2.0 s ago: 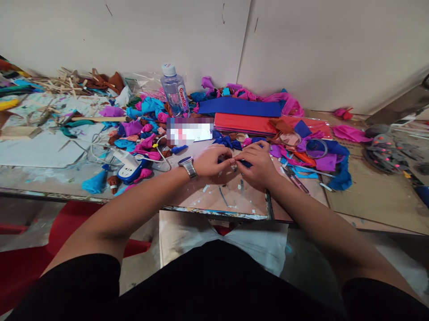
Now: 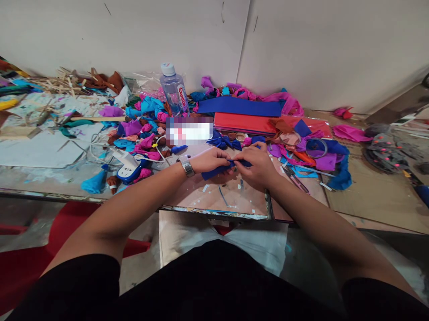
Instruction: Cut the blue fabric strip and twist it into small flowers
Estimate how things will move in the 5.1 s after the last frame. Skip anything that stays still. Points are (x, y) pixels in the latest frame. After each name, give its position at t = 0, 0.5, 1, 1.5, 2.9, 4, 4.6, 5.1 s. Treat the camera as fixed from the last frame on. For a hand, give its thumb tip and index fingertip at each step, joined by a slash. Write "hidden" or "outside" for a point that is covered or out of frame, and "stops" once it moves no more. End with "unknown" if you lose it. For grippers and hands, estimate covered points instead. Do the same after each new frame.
left hand: (235, 165)/(233, 168) (237, 161)/(232, 166) (236, 163)/(230, 168) (236, 162)/(229, 168) (226, 163)/(231, 166) (230, 159)/(226, 168) (233, 162)/(230, 166) (233, 162)/(230, 167)

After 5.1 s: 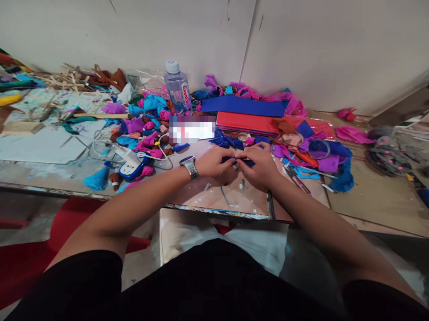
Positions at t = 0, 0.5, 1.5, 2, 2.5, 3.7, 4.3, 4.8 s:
blue fabric strip: (239, 161) (232, 163) (239, 161) (241, 160) (241, 161) (231, 161) (228, 163) (232, 168)
right hand: (238, 160)/(236, 160) (237, 160)/(235, 160) (237, 159)/(236, 160) (239, 159)/(238, 161) (239, 159)/(239, 161) (239, 160)/(239, 161) (237, 162)/(236, 161) (225, 150)/(220, 133)

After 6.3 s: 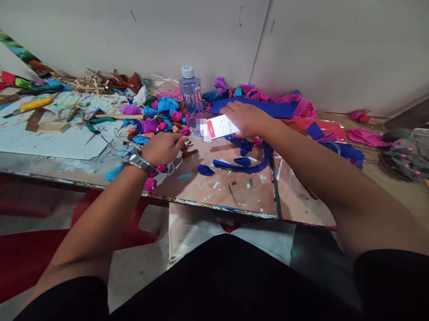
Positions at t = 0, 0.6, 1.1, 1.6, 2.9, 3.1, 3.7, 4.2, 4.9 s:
blue fabric strip: (241, 168) (241, 168) (241, 168) (241, 168) (229, 166) (232, 165) (240, 162) (240, 159) (242, 167)
smartphone: (220, 127) (200, 130) (198, 127) (199, 128) (197, 124) stops
left hand: (185, 138)/(182, 145) (195, 150)/(191, 136) (195, 150)/(188, 140) (192, 154)/(189, 151) unknown
right hand: (223, 133)/(220, 118) (191, 118)/(191, 119) (190, 113)/(192, 117) (191, 114)/(188, 115) (230, 169)/(229, 167) (232, 169)/(229, 166) (237, 165)/(235, 160) (236, 163)/(238, 156) (216, 122)/(207, 107)

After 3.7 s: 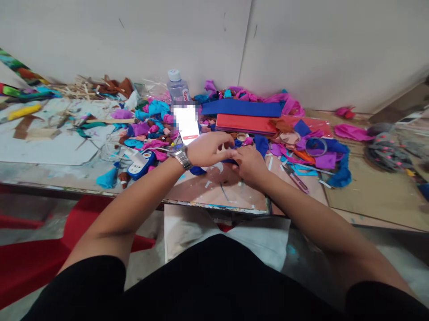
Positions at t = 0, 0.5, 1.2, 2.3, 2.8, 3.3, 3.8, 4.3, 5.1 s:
left hand: (235, 152)/(231, 148) (217, 154)/(226, 149) (213, 164)/(221, 162) (214, 170)/(224, 166) (215, 170)/(223, 166) (213, 160)/(219, 161) (220, 164)/(223, 163) (225, 161)/(223, 163) (228, 161)/(224, 165)
right hand: (228, 163)/(227, 159) (227, 162)/(229, 155) (206, 123)/(196, 109) (203, 138)/(193, 137) (210, 128)/(199, 121) (229, 169)/(227, 159) (231, 166)/(229, 164) (229, 162)/(228, 162) (229, 160)/(228, 161)

